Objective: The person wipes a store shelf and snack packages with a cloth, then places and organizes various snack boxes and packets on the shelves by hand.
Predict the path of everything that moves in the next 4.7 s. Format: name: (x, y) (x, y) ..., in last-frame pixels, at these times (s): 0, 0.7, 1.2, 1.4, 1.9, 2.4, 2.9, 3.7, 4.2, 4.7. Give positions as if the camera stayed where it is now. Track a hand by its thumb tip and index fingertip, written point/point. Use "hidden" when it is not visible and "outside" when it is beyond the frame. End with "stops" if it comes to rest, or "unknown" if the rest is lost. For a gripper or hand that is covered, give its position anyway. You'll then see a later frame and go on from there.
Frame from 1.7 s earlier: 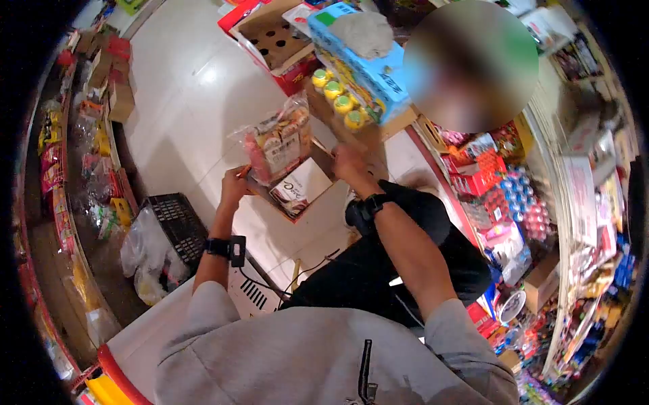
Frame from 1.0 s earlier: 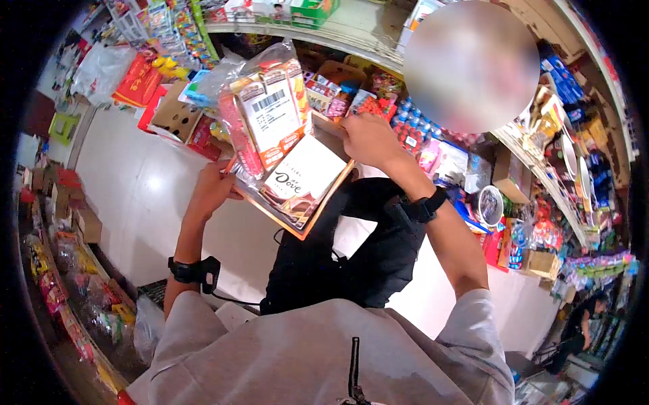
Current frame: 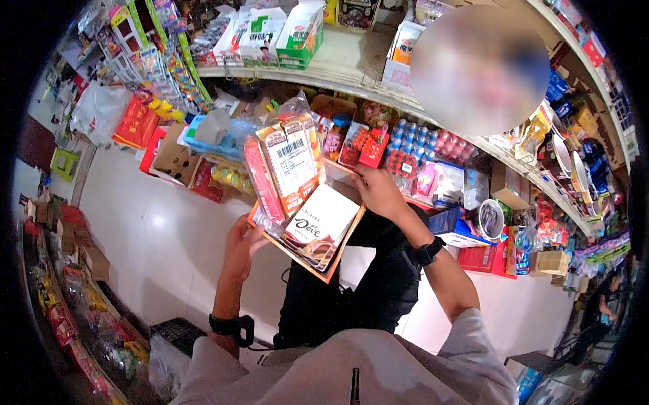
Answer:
orange cardboard box of Dove chocolates and sausage packs: (311, 216) (313, 79) (343, 32) (343, 29) (349, 30) (351, 33) (348, 42) (341, 45) (347, 45) (338, 59)
left hand: (259, 225)/(261, 214) (258, 89)/(265, 87) (305, 20)/(305, 25) (309, 19)/(307, 25) (316, 19)/(315, 26) (321, 20)/(317, 30) (316, 42)/(305, 41) (320, 60)/(319, 56) (314, 58)/(317, 55) (288, 119)/(287, 116)
right hand: (357, 179)/(357, 174) (368, 38)/(366, 38) (382, 3)/(384, 3) (383, 3)/(385, 3) (387, 7)/(382, 7) (381, 9)/(384, 6) (377, 15)/(378, 14) (357, 61)/(359, 55) (364, 72)/(364, 66) (357, 147)/(357, 135)

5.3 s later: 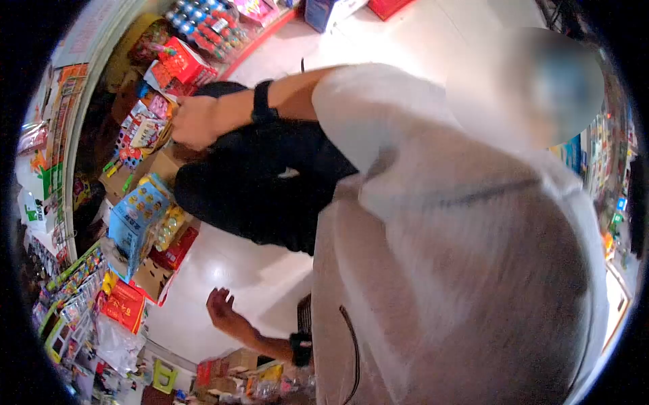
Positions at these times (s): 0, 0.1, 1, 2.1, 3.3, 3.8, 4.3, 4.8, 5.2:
left hand: (216, 299)/(215, 289) (212, 300)/(212, 291) (220, 276)/(218, 267) (200, 255)/(201, 249) unknown

